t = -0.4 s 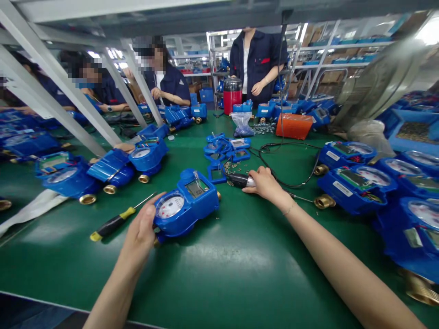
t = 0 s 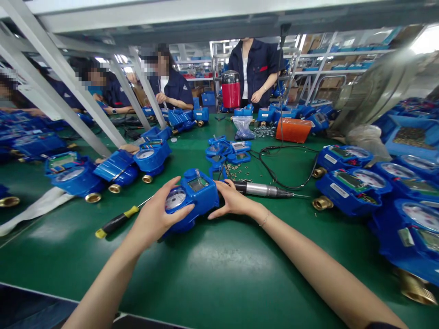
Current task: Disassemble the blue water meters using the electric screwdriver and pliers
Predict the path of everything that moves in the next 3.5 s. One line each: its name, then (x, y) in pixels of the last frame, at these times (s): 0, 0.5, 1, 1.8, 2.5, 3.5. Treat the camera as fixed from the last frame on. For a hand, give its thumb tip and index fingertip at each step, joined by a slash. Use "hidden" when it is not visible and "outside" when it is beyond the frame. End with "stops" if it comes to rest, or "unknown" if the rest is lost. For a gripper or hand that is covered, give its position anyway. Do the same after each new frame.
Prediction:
blue water meter: (191, 201) (184, 196) (186, 196) (189, 194) (201, 220) (203, 200)
left hand: (192, 203)/(179, 178) (176, 175)/(177, 178) (167, 180)/(167, 179) (180, 205)/(183, 197) (184, 225)/(199, 229) (182, 199)/(185, 188)
right hand: (208, 219)/(203, 184) (202, 213)/(207, 186) (213, 192)/(213, 188) (200, 185)/(204, 166) (209, 188)/(213, 185) (217, 180)/(214, 182)

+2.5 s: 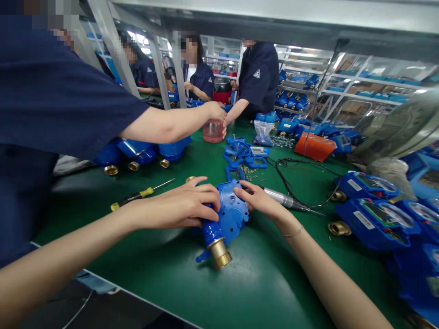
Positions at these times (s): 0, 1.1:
blue water meter: (219, 218) (221, 198)
left hand: (206, 220)/(220, 227) (205, 193)/(205, 181)
right hand: (231, 188)/(231, 184) (238, 181)/(231, 181)

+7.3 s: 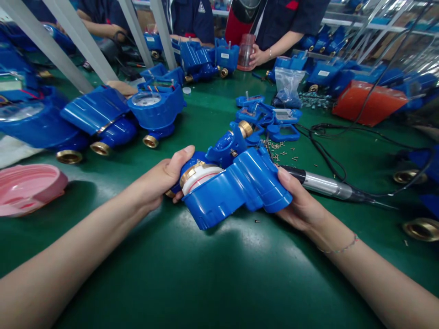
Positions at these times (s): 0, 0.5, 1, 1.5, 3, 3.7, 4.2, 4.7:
blue water meter: (230, 181) (231, 181) (232, 189) (222, 197) (221, 242) (222, 243) stops
black and silver electric screwdriver: (325, 186) (325, 186) (325, 186) (325, 186) (309, 182) hidden hidden hidden
right hand: (276, 166)/(251, 155) (275, 167)/(251, 154) (279, 195)/(257, 153) (268, 248)/(246, 168) (307, 191)/(301, 172) unknown

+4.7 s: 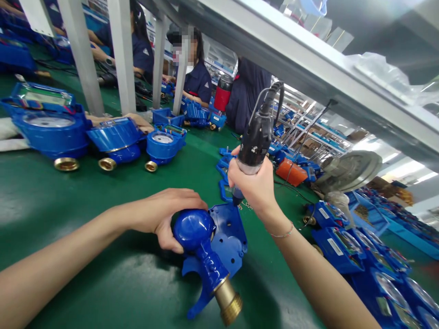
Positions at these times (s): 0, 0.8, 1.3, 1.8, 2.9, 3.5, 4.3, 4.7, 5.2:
black and silver electric screwdriver: (252, 154) (245, 152) (245, 157) (243, 152) (253, 156) (245, 148) (275, 136) (241, 144) (221, 158)
right hand: (227, 165)/(234, 158) (223, 170)/(229, 167) (219, 174)/(224, 164) (218, 175)/(228, 169) (226, 171)/(235, 162) (223, 165)/(232, 160) (227, 153)/(235, 147) (201, 166)/(212, 156) (194, 176)/(199, 162)

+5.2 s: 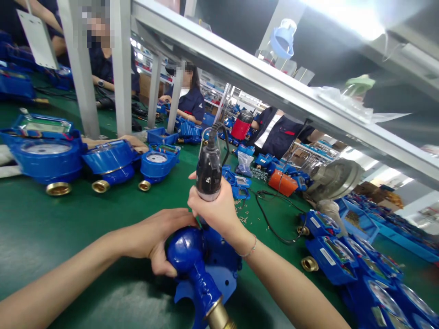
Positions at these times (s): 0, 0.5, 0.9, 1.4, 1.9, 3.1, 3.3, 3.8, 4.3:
blue water meter: (202, 267) (204, 249) (205, 260) (201, 266) (200, 268) (205, 266) (204, 266) (202, 261) (203, 252)
black and silver electric screwdriver: (209, 177) (205, 179) (207, 176) (326, 167) (276, 208) (294, 264) (287, 253) (268, 260) (277, 238)
left hand: (172, 276)/(198, 233) (175, 272)/(198, 228) (175, 279)/(200, 227) (174, 276)/(197, 234) (175, 278)/(196, 235) (171, 292)/(197, 238) (171, 293)/(197, 238) (169, 295)/(196, 238) (165, 298)/(195, 238)
right hand: (185, 195)/(191, 181) (184, 195)/(193, 187) (182, 198)/(193, 187) (264, 183)/(269, 174) (235, 224)/(240, 212) (248, 241)/(259, 228) (244, 238)/(254, 229) (234, 245)/(237, 237) (242, 236)/(253, 243)

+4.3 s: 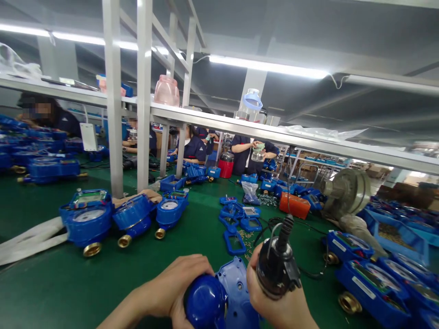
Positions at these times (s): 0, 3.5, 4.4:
blue water meter: (219, 300) outside (213, 289)
black and silver electric screwdriver: (276, 265) (309, 242) (291, 290)
left hand: outside/(210, 284) outside/(221, 294) (191, 302)/(202, 260)
right hand: (246, 269)/(256, 274) (282, 221)/(288, 223) (239, 272)/(233, 253)

